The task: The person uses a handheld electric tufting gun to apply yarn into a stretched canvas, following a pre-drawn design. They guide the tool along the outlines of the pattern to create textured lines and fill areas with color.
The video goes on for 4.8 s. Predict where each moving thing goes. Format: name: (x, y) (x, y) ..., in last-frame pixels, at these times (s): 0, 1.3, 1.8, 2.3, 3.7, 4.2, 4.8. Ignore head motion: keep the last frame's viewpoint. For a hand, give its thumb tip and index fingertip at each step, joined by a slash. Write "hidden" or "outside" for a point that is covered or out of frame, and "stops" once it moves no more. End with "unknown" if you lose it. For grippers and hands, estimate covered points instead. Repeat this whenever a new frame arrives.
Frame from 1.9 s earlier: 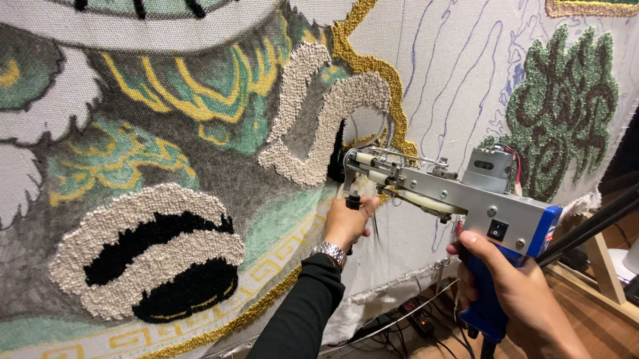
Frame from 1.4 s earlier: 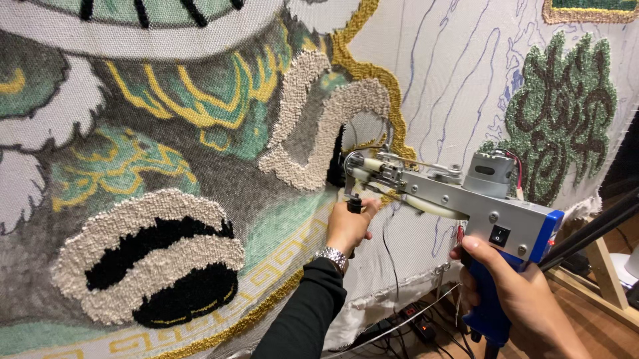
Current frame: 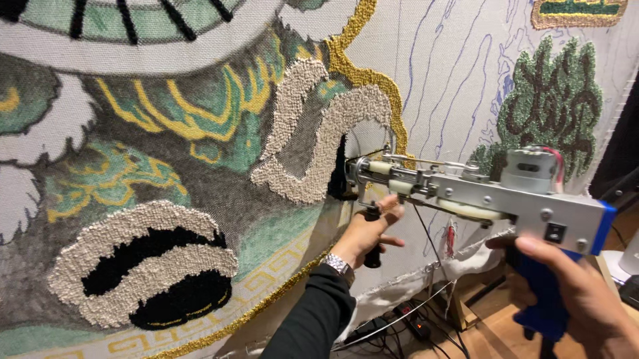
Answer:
blue and silver tufting gun: (504, 203) (517, 220) (502, 220) (485, 217) (447, 216) (450, 213) (453, 210)
black yarn strand: (427, 237) (417, 259) (410, 266) (395, 266) (395, 261) (406, 257) (385, 257)
left hand: (400, 211)/(395, 198) (416, 240)/(421, 247) (408, 244)/(412, 251) (394, 241)/(393, 246) (366, 223)/(365, 226) (365, 217)/(364, 222) (367, 211)/(363, 218)
right hand: (524, 243)/(505, 254) (550, 251)/(531, 271) (533, 253)/(535, 277) (509, 247)/(508, 274) (455, 252)/(455, 268) (457, 249)/(447, 265) (458, 246)/(447, 261)

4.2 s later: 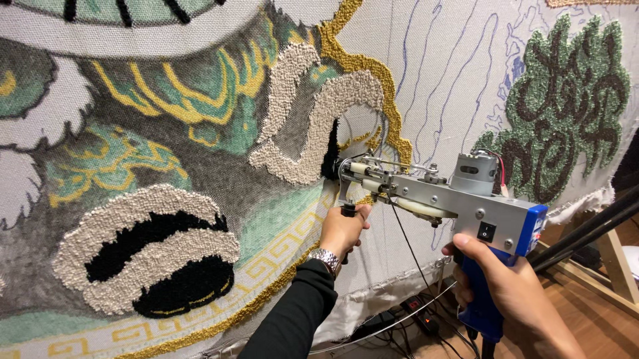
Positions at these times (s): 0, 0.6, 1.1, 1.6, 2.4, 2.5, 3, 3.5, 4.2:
blue and silver tufting gun: (455, 202) (459, 199) (462, 198) (509, 198) (563, 202) (559, 202) (537, 205) (508, 209) (477, 202)
black yarn strand: (409, 247) (388, 247) (392, 245) (415, 250) (434, 253) (429, 254) (421, 262) (405, 261) (392, 261)
left hand: (369, 206)/(368, 212) (371, 201)/(367, 207) (371, 199)/(366, 205) (405, 207)/(402, 200) (431, 229)/(435, 232) (426, 230)/(432, 233) (420, 230)/(428, 230) (409, 235)/(408, 242) (391, 222)/(390, 229)
right hand: (461, 239)/(450, 256) (462, 236)/(451, 251) (465, 237)/(454, 253) (531, 237)/(518, 260) (595, 245)/(548, 245) (591, 246)/(547, 246) (568, 242)/(529, 247) (531, 245)/(518, 252) (497, 238)/(494, 255)

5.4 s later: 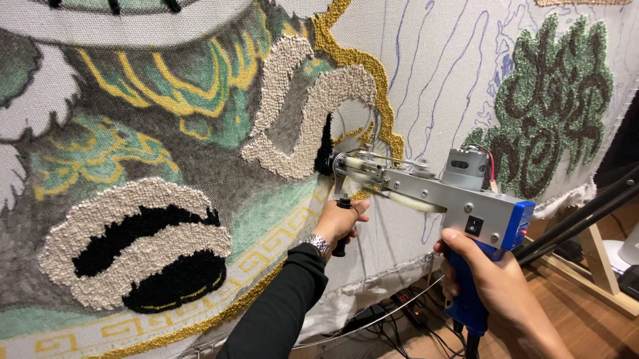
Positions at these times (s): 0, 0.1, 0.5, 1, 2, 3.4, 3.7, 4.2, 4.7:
blue and silver tufting gun: (442, 197) (445, 197) (448, 193) (450, 193) (502, 193) (499, 202) (489, 200) (473, 199) (443, 201)
black yarn strand: (362, 249) (365, 249) (375, 246) (373, 244) (405, 246) (406, 256) (400, 256) (392, 256) (370, 252)
left hand: (368, 204)/(366, 207) (368, 201)/(363, 206) (368, 196)/(366, 199) (369, 194)/(365, 198) (402, 206)/(403, 202) (407, 225)/(405, 226) (401, 222)/(399, 223) (393, 216)/(389, 220) (371, 211)/(367, 215)
right hand: (449, 234)/(442, 248) (450, 231)/(443, 243) (454, 227)/(444, 238) (456, 230)/(444, 244) (530, 232)/(502, 246) (529, 237)/(514, 253) (517, 234)/(513, 257) (498, 236)/(493, 254) (450, 238)/(444, 249)

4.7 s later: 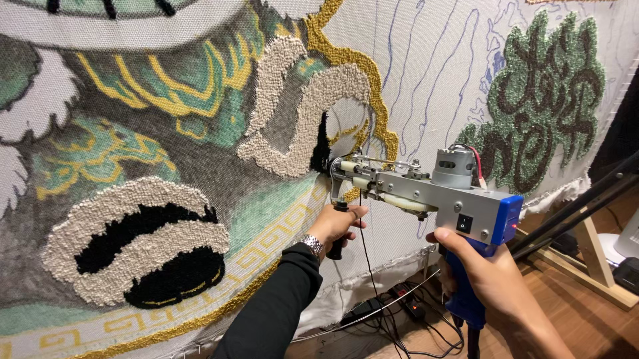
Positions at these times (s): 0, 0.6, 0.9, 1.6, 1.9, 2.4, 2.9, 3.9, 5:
blue and silver tufting gun: (435, 197) (437, 195) (435, 194) (442, 188) (446, 186) (444, 186) (437, 185) (468, 183) (551, 189)
black yarn strand: (365, 249) (360, 252) (364, 250) (373, 247) (378, 245) (384, 243) (391, 241) (384, 238) (420, 236)
left hand: (366, 209)/(362, 214) (364, 202)/(358, 207) (363, 201)/(356, 207) (365, 193)/(360, 199) (359, 194)/(355, 199) (361, 190)/(356, 196) (361, 186)/(357, 192) (382, 192)/(378, 186) (425, 211)/(434, 209)
right hand: (442, 233)/(437, 245) (442, 231)/(431, 245) (442, 229)/(433, 244) (445, 223)/(433, 238) (451, 219)/(429, 236) (447, 219)/(427, 236) (439, 220)/(426, 237) (484, 221)/(475, 240) (597, 234)/(542, 232)

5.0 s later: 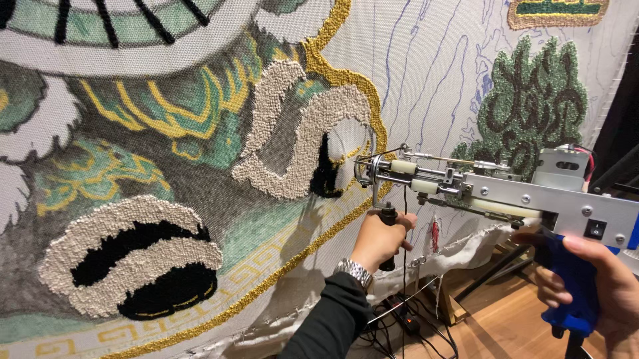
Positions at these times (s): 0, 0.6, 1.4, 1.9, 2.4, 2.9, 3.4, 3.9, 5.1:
blue and silver tufting gun: (524, 199) (485, 196) (422, 164) (404, 168) (401, 162) (414, 167) (446, 189) (487, 208) (470, 212)
black yarn strand: (405, 244) (385, 260) (412, 237) (358, 243) (426, 70) (378, 191) (349, 285) (379, 257) (370, 259)
left hand: (409, 220)/(418, 219) (383, 222)/(393, 224) (317, 200)/(331, 198) (306, 202)/(319, 200) (301, 196)/(316, 193) (314, 198)/(327, 197) (354, 214)/(364, 212) (380, 223)/(387, 234) (378, 222)/(382, 236)
right hand: (567, 242)/(520, 241) (579, 237)/(498, 223) (511, 286)/(519, 291) (497, 122)/(491, 143) (449, 16)/(435, 27) (456, 142)/(426, 161) (484, 211)/(462, 232) (514, 239)/(499, 260) (488, 241)/(496, 263)

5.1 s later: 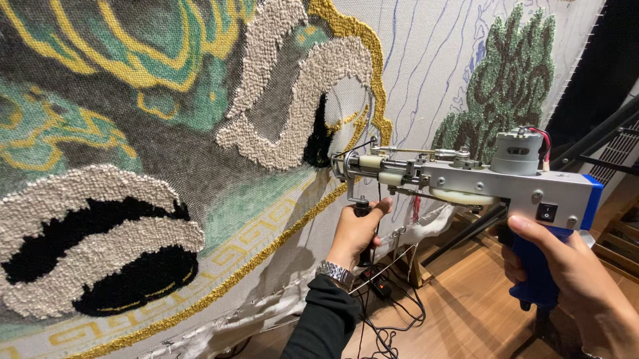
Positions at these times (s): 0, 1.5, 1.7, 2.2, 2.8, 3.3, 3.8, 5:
blue and silver tufting gun: (491, 187) (487, 184) (489, 184) (486, 181) (445, 186) (438, 197) (424, 192) (437, 173)
black yarn strand: (378, 239) (376, 235) (375, 236) (375, 233) (353, 235) (341, 240) (340, 242) (369, 235)
left hand: (389, 199)/(389, 213) (388, 200)/(386, 216) (388, 200)/(386, 215) (387, 196)/(385, 210) (360, 189)/(358, 204) (360, 202)/(344, 203) (345, 191)/(339, 210) (347, 176)/(340, 200)
right hand: (512, 219)/(513, 239) (509, 214)/(507, 233) (508, 214)/(507, 235) (508, 212)/(506, 231) (463, 225)/(466, 236) (445, 238)/(446, 256) (431, 232)/(438, 249) (441, 212)/(439, 233)

